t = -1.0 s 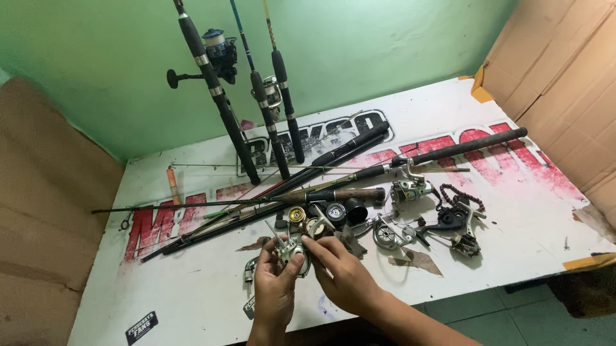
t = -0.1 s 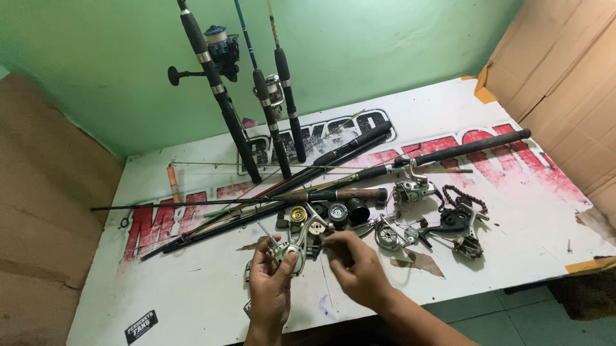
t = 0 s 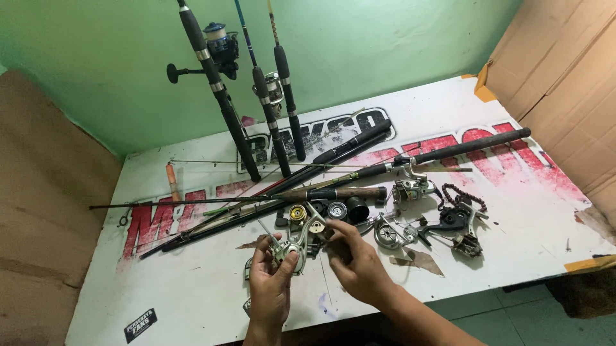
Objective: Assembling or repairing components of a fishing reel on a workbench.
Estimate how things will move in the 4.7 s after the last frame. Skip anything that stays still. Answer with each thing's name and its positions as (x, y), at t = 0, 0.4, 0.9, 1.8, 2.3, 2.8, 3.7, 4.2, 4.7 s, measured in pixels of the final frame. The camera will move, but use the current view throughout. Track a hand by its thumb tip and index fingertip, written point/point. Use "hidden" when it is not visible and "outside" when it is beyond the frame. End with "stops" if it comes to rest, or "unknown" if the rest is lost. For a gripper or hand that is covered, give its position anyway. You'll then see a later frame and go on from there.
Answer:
left hand: (291, 258)/(279, 235) (295, 259)/(282, 238) (296, 260)/(283, 238) (289, 256)/(281, 234) (294, 257)/(296, 236) (307, 265)/(297, 242) (302, 261)/(292, 243) stops
right hand: (332, 259)/(326, 223) (325, 278)/(305, 235) (331, 255)/(315, 218) (335, 250)/(334, 238) (328, 252)/(325, 238) (328, 252)/(323, 233) (323, 256)/(312, 235) stops

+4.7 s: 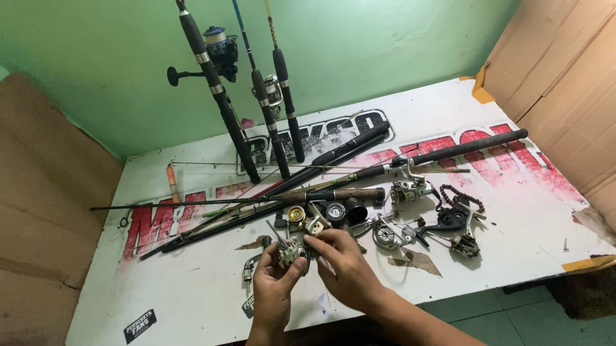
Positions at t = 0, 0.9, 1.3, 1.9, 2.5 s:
silver spinning reel body: (293, 252) (300, 243) (301, 241) (300, 247) (300, 256)
left hand: (300, 262)/(288, 242) (306, 253)/(298, 234) (307, 251)/(301, 233) (312, 263)/(301, 239) (315, 265)/(303, 246)
right hand: (320, 260)/(307, 239) (327, 247)/(316, 229) (331, 243)/(322, 221) (325, 257)/(312, 233) (327, 245)/(316, 223)

